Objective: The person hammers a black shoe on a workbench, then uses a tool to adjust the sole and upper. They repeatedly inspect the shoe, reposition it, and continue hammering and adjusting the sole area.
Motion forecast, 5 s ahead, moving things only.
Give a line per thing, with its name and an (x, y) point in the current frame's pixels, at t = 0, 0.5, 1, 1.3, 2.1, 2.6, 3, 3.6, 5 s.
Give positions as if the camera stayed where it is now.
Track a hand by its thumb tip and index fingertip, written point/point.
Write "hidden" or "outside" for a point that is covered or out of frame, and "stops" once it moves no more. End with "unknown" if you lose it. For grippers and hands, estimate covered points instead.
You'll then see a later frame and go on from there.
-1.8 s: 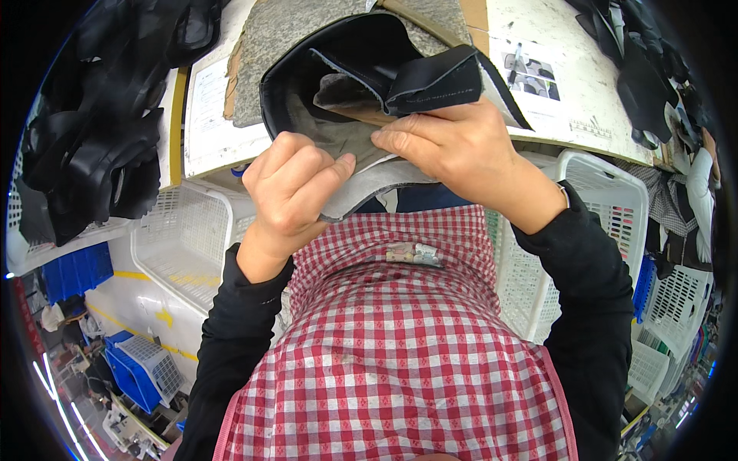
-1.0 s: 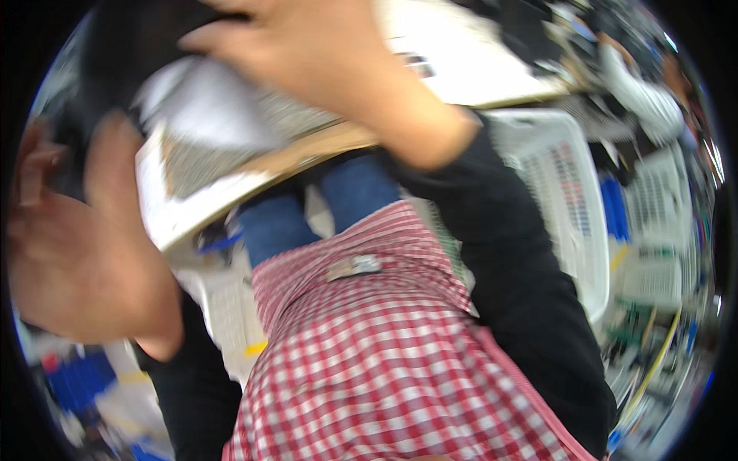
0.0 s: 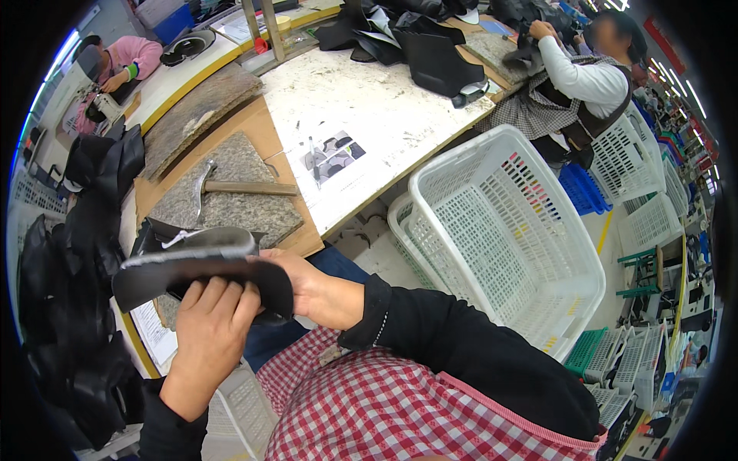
black leather shoe upper: (202, 271) (174, 258) (201, 298) (192, 293) (170, 230) (165, 249) (198, 244) (230, 260) (300, 325)
left hand: (254, 307)/(251, 289) (216, 299)/(219, 274) (238, 325)/(245, 306) (209, 304)/(207, 276) (206, 274)/(190, 253) (229, 289)/(187, 269) (211, 304)/(201, 280) (242, 298)/(257, 287) (280, 358)/(268, 335)
right hand: (241, 255)/(231, 261) (211, 230)/(213, 237) (226, 263)/(222, 269) (211, 237)/(212, 244) (221, 223)/(214, 232) (224, 234)/(210, 233) (235, 249)/(244, 256) (249, 258)/(244, 251) (331, 355)/(326, 353)

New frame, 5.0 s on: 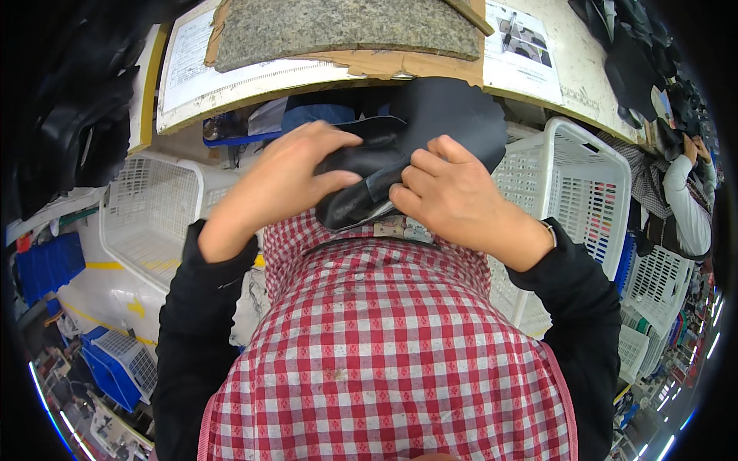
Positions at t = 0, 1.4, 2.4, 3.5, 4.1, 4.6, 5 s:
black leather shoe upper: (409, 144) (387, 164) (374, 180) (413, 184) (410, 178) (394, 177) (393, 182)
left hand: (347, 167)/(356, 131) (363, 188)/(386, 170) (338, 179)/(351, 165) (402, 182)/(413, 176) (375, 174)/(393, 164) (368, 178)/(367, 157) (372, 177)/(368, 160)
right hand: (415, 202)/(414, 196) (397, 183)/(411, 191) (399, 179)/(409, 175) (421, 196)/(428, 184) (415, 200)/(418, 191) (391, 188)/(407, 162) (395, 187)/(416, 171)

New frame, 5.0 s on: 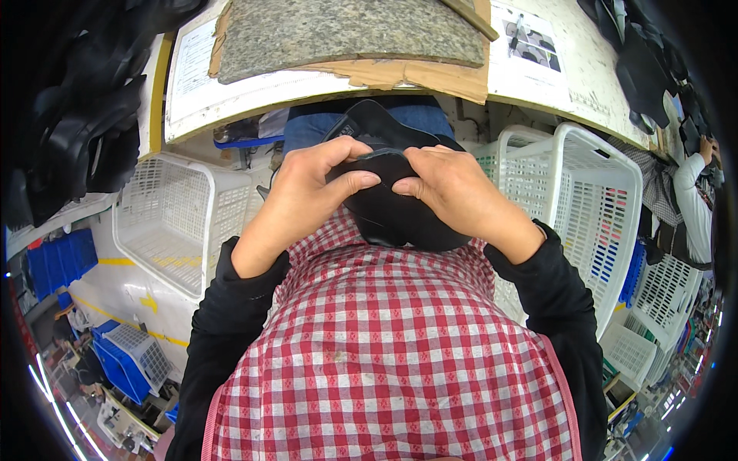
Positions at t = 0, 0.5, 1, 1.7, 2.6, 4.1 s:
black leather shoe upper: (392, 184) (396, 188) (390, 189) (324, 37) (303, 35) outside
wooden-handled hammer: (468, 15) (468, 15) (468, 15) (468, 15) (468, 15) (382, 27)
left hand: (372, 180)/(369, 164) (372, 166)/(368, 162) (343, 164)/(345, 155) (226, 94)/(215, 64) (302, 128)/(307, 108) outside
right hand: (394, 189)/(414, 173) (411, 183)/(429, 177) (413, 203)/(420, 193) (411, 101)/(461, 11) (378, 112)/(342, 71) (394, 40)/(420, 34)

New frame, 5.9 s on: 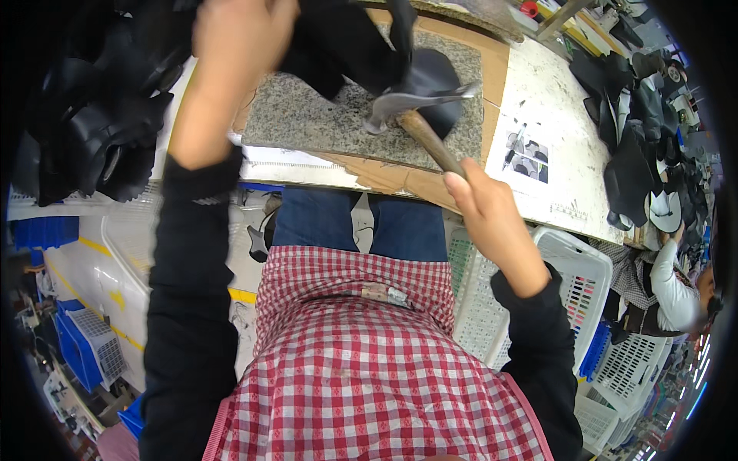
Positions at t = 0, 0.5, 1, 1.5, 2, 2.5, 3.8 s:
black leather shoe upper: (363, 55) (375, 91) (421, 89) (397, 86) outside outside hidden
wooden-handled hammer: (427, 138) (449, 146) (448, 152) (457, 126) (441, 135) (432, 163) (396, 81)
black leather shoe upper: (231, 19) (231, 19) (231, 19) (231, 19) (231, 19) (237, 1) (359, 53)
left hand: outside (392, 100)/(409, 58) (382, 111)/(424, 77) (377, 118)/(375, 62) outside (213, 5)/outside (337, 32)/(351, 14)
right hand: (449, 175)/(462, 177) (454, 172)/(468, 177) (457, 175)/(470, 180) (463, 161)/(472, 164) (449, 170)/(456, 182) (443, 186)/(451, 197) (406, 101)/(426, 106)

